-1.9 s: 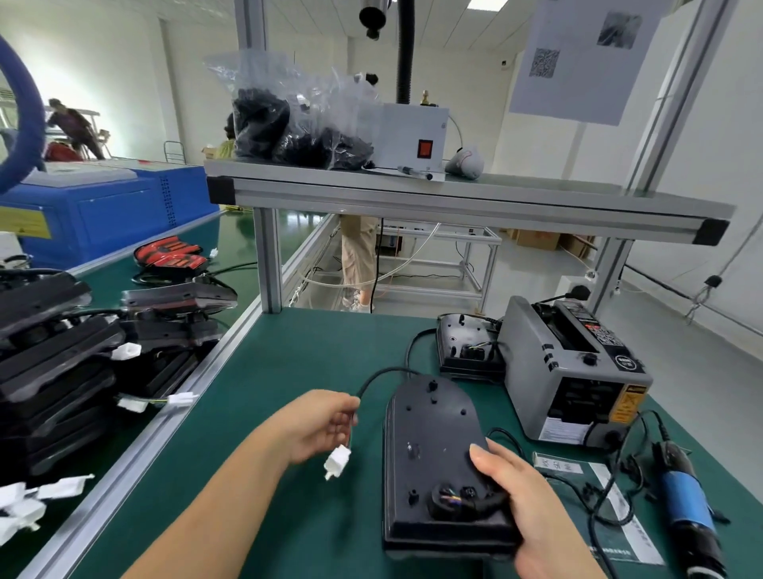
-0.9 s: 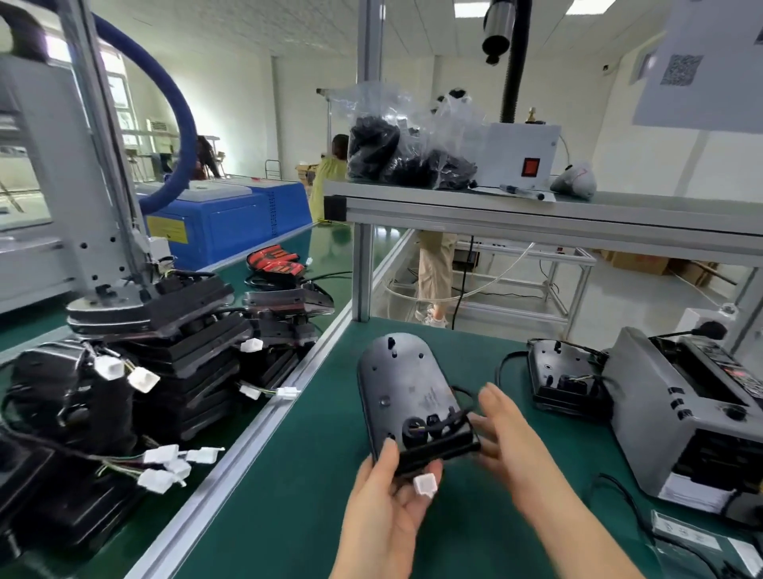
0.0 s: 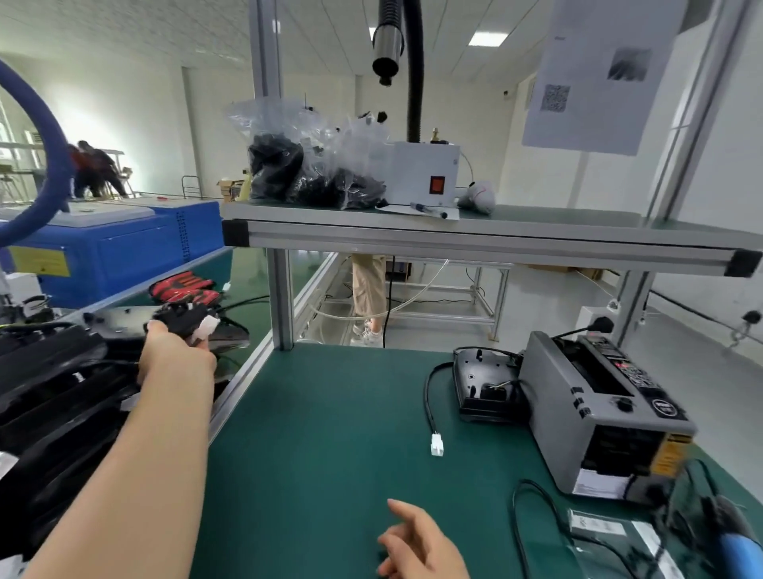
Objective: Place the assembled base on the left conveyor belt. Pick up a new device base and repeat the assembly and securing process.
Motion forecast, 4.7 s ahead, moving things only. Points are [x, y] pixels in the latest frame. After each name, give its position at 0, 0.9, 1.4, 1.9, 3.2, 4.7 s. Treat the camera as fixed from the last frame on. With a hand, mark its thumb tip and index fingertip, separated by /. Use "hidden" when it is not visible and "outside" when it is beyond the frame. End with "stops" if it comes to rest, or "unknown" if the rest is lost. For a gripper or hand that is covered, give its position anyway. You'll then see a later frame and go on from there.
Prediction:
black device base with cable: [489, 383] [489, 383] [489, 383] [484, 383] [425, 494] outside
left hand: [162, 319]/[173, 319] [158, 306]/[179, 326] [270, 400]/[295, 402] [349, 506]/[371, 519] [423, 551]/[386, 459] [483, 476]/[496, 485]
right hand: [386, 547]/[380, 516] [386, 544]/[379, 513] [471, 432]/[466, 409] [509, 378]/[502, 371] [445, 469]/[435, 466] outside

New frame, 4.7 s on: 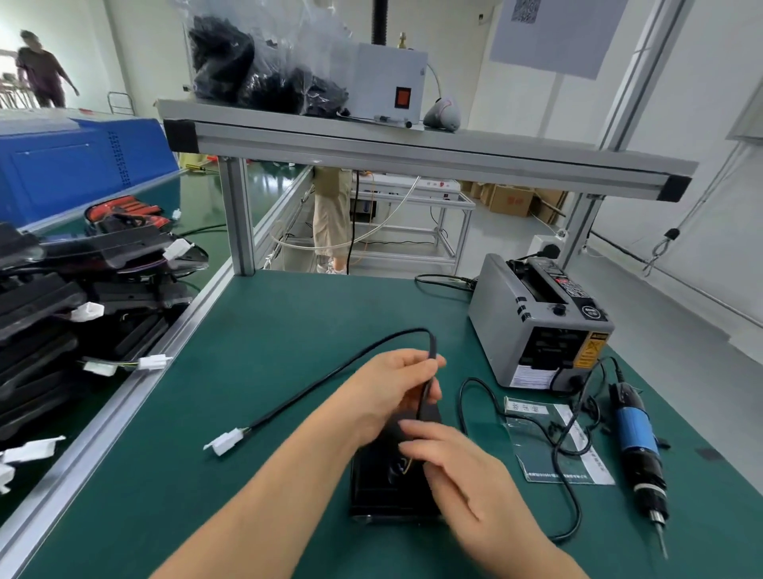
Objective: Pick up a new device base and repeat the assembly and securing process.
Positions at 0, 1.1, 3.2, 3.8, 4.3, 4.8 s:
black device base with cable: [391, 466] [404, 442] hidden hidden [348, 445] [359, 456]
left hand: [434, 364]/[446, 371] [354, 311]/[397, 331] unknown
right hand: [429, 459]/[400, 446] [435, 255]/[424, 255] unknown

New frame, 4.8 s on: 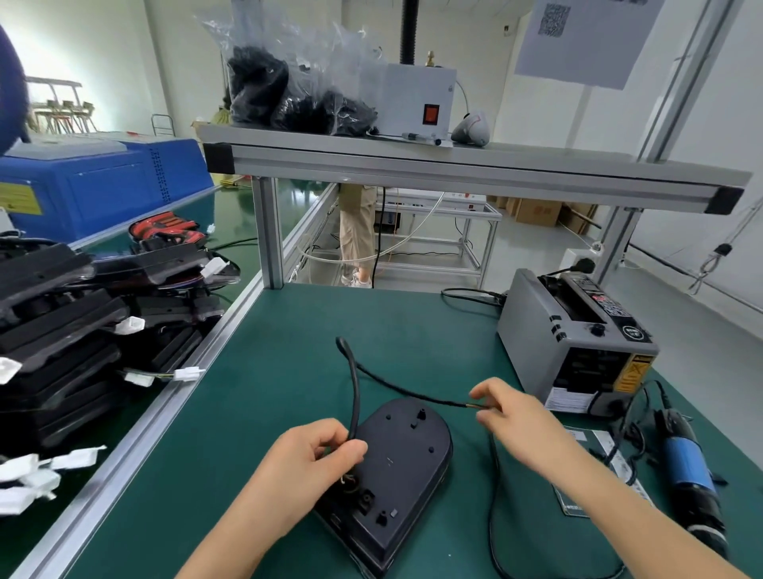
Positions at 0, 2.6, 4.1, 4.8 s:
black device base with cable: [387, 480] hidden [381, 460] [392, 461]

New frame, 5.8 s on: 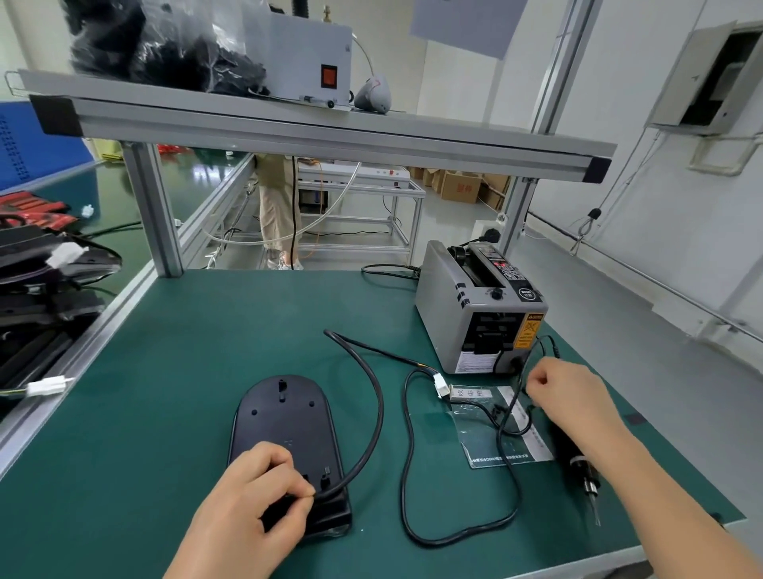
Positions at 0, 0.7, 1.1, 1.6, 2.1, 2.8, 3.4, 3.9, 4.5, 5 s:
black device base with cable: [287, 451] [280, 451] [278, 454] stops
small black cable clip: hidden [327, 461] [321, 468] [322, 461] [317, 456] [319, 476] [303, 475] [301, 467] [313, 474] [314, 484]
left hand: [312, 503]/[308, 512] [316, 470]/[332, 451] [324, 473]/[327, 461] [315, 473]/[321, 470] [310, 459]/[313, 448] [291, 484]/[292, 462] [291, 484]/[300, 466] [298, 474]/[310, 459] [303, 482]/[308, 475] [309, 499]/[313, 476]
right hand: [538, 379]/[533, 387] [326, 468]/[332, 466] [322, 479]/[317, 473] [329, 470]/[324, 453] [315, 474]/[309, 470] [325, 490]/[330, 490] [302, 487]/[307, 487] [298, 454]/[308, 476] [312, 460]/[324, 485] [320, 462]/[335, 491]

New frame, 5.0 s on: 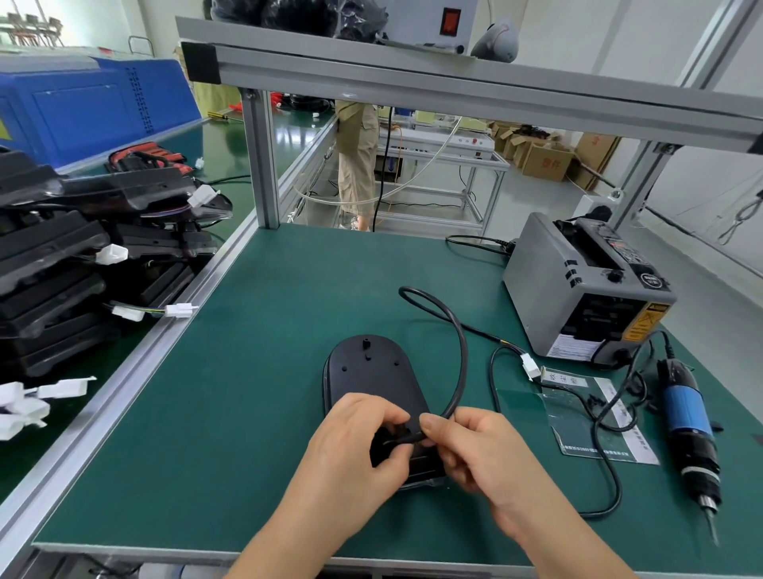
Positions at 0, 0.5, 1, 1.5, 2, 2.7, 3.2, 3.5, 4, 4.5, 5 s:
black device base with cable: [378, 404] [376, 407] [378, 408] [378, 411] [380, 412] [390, 418] [392, 418] [392, 418] [390, 414] [382, 411] [380, 410]
small black cable clip: [412, 435] [412, 435] [413, 435] [424, 437] [428, 436] hidden hidden hidden hidden hidden hidden
left hand: [406, 448]/[415, 427] [417, 450]/[426, 433] [424, 449]/[423, 424] [428, 456]/[421, 450] [423, 433]/[427, 449] [421, 435]/[418, 458] [420, 436]/[416, 457] [422, 435]/[418, 457] [419, 433]/[417, 454] [422, 439]/[424, 460] [422, 439]/[423, 458]
right hand: [417, 416]/[432, 446] [420, 446]/[418, 428] [410, 447]/[414, 451] [419, 448]/[422, 457] [423, 444]/[428, 454] [602, 375]/[587, 370] [586, 392]/[583, 391] [579, 388]/[579, 392] [486, 419]/[486, 411] [428, 448]/[438, 440] [422, 444]/[430, 441]

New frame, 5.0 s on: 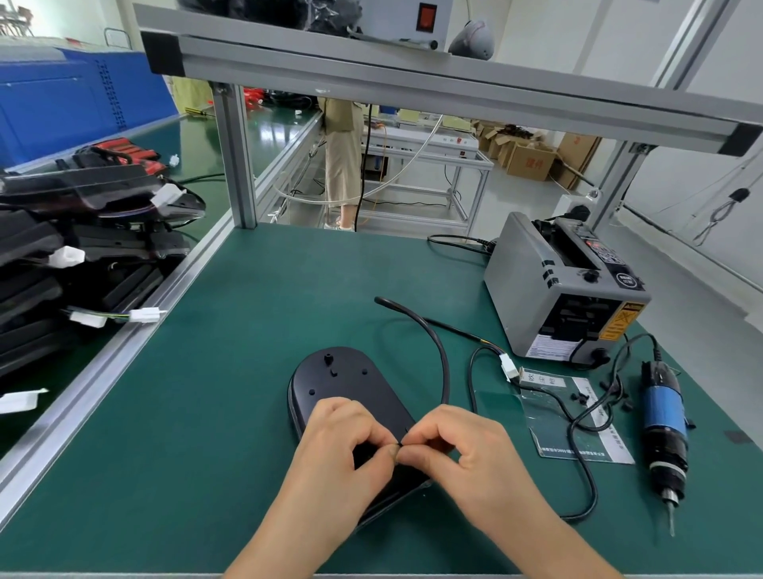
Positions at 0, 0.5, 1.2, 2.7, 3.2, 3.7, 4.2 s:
black device base with cable: [352, 418] [360, 421] [360, 421] [366, 432] stops
left hand: [395, 447]/[395, 467] [394, 457]/[393, 475] [395, 456]/[398, 472] [388, 489]/[383, 459] stops
right hand: [393, 454]/[403, 450] [388, 467]/[404, 454] [386, 469]/[412, 458] [389, 462]/[402, 460] [390, 458]/[401, 455] [391, 447]/[403, 449] [386, 452]/[386, 457]

